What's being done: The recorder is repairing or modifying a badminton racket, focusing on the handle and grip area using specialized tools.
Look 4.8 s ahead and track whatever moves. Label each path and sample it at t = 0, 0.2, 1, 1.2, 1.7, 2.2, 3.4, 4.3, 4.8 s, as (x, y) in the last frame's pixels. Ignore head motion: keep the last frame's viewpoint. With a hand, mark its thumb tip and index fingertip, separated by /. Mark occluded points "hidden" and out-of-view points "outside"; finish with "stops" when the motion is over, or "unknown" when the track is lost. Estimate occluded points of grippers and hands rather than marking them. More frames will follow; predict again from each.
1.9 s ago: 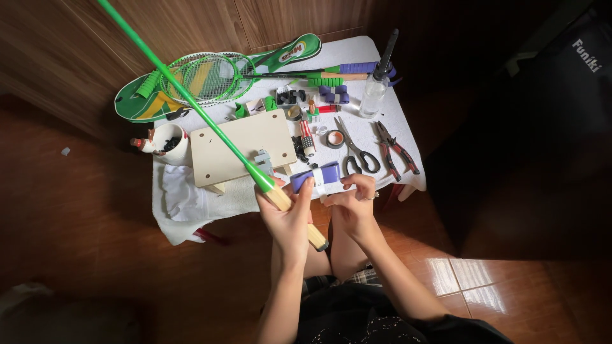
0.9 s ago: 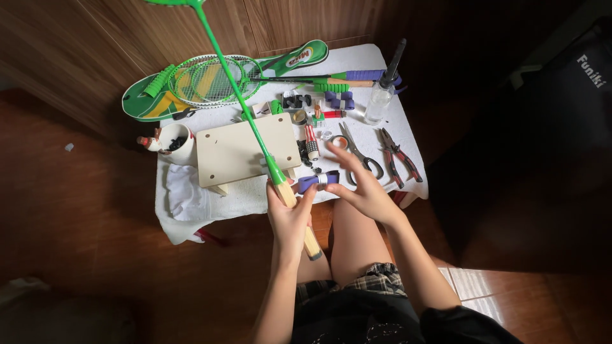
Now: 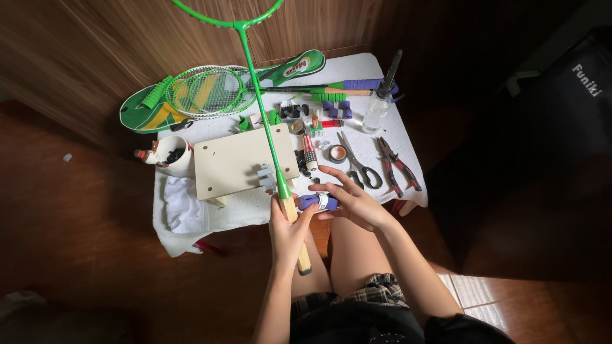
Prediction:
green badminton racket with wooden handle: (265, 119) (266, 120) (269, 123) (274, 120) (256, 118) (245, 120) (231, 117) (254, 115) (258, 117)
white wrapper band: (322, 202) (321, 200) (325, 208) (325, 212) (326, 207) (326, 204) (325, 189) (326, 192) (336, 215)
left hand: (315, 204)/(294, 198) (313, 205)/(295, 202) (314, 207)/(298, 204) (315, 205)/(300, 203) (308, 201)/(293, 197) (304, 201)/(290, 197) (314, 193)/(290, 192) (312, 190)/(292, 185) (306, 203)/(291, 197)
right hand: (329, 186)/(319, 169) (328, 192)/(320, 168) (326, 224)/(318, 201) (327, 227)/(318, 203) (336, 224)/(330, 200) (338, 204)/(318, 196) (331, 195)/(332, 187) (355, 172)/(328, 158) (342, 208)/(335, 206)

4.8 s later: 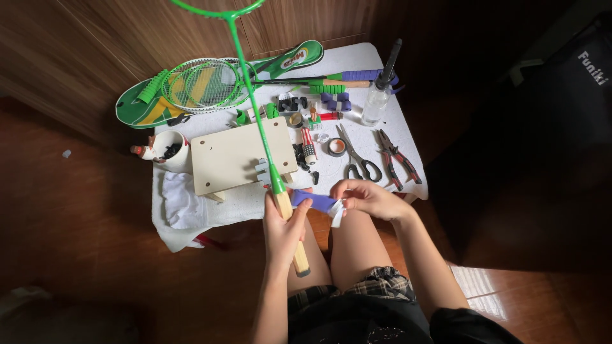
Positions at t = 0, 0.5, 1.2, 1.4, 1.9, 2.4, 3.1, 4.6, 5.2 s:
green badminton racket with wooden handle: (256, 113) (236, 120) (242, 107) (251, 105) (258, 101) (263, 99) (270, 104) (315, 76) (317, 83)
purple grip tape: (316, 202) (302, 194) (313, 194) (317, 192) (342, 168) (409, 188) (401, 226) (338, 217) (326, 197)
white wrapper band: (337, 211) (338, 132) stops
left hand: (306, 200)/(291, 193) (299, 197)/(281, 192) (310, 197)/(287, 191) (315, 197)/(291, 183) (316, 196)/(291, 185) (314, 188)/(293, 177) (314, 195)/(298, 185) unknown
right hand: (343, 204)/(336, 202) (338, 148)/(345, 123) (321, 205)/(321, 192) (331, 201)/(331, 195) (362, 164)/(355, 162) (468, 204)/(452, 193) (443, 162)/(427, 165) (330, 195)/(328, 184) (315, 201)/(314, 180)

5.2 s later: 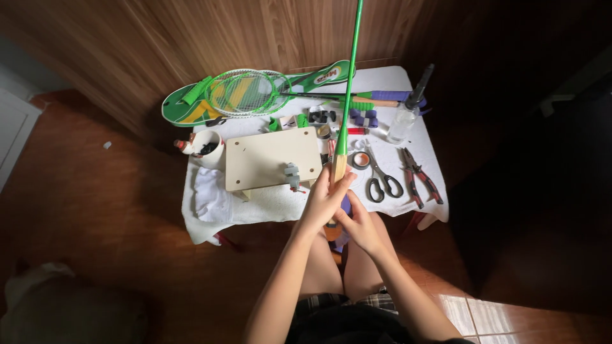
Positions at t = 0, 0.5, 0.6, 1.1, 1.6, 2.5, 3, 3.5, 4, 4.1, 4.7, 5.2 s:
green badminton racket with wooden handle: (348, 96) (305, 113) (307, 116) (310, 128) (324, 130) (320, 128) (320, 129) (332, 132) (326, 129) (323, 126) (331, 120) (326, 123)
purple grip tape: (345, 205) (374, 228) (373, 222) (354, 224) (344, 229) (351, 227) (349, 228) (345, 226) (340, 229) (343, 225) (340, 222) (340, 214)
left hand: (352, 179)/(349, 169) (319, 185)/(315, 173) (315, 185)/(316, 180) (312, 194)/(319, 190) (316, 191)/(327, 194) (310, 186)/(327, 193) (310, 187)/(328, 194) (312, 191)/(312, 168) (309, 190)/(312, 164) (324, 191)/(307, 170) (320, 188)/(316, 179) (321, 188)/(327, 187)
right hand: (334, 208)/(335, 188) (366, 192)/(360, 191) (363, 187)/(356, 186) (341, 184)/(338, 187) (330, 195)/(329, 193) (334, 185)/(332, 182) (333, 187)/(333, 184) (330, 189)/(324, 178) (327, 186)/(318, 188) (324, 183)/(318, 183) (326, 184)/(325, 179) (331, 180)/(336, 182)

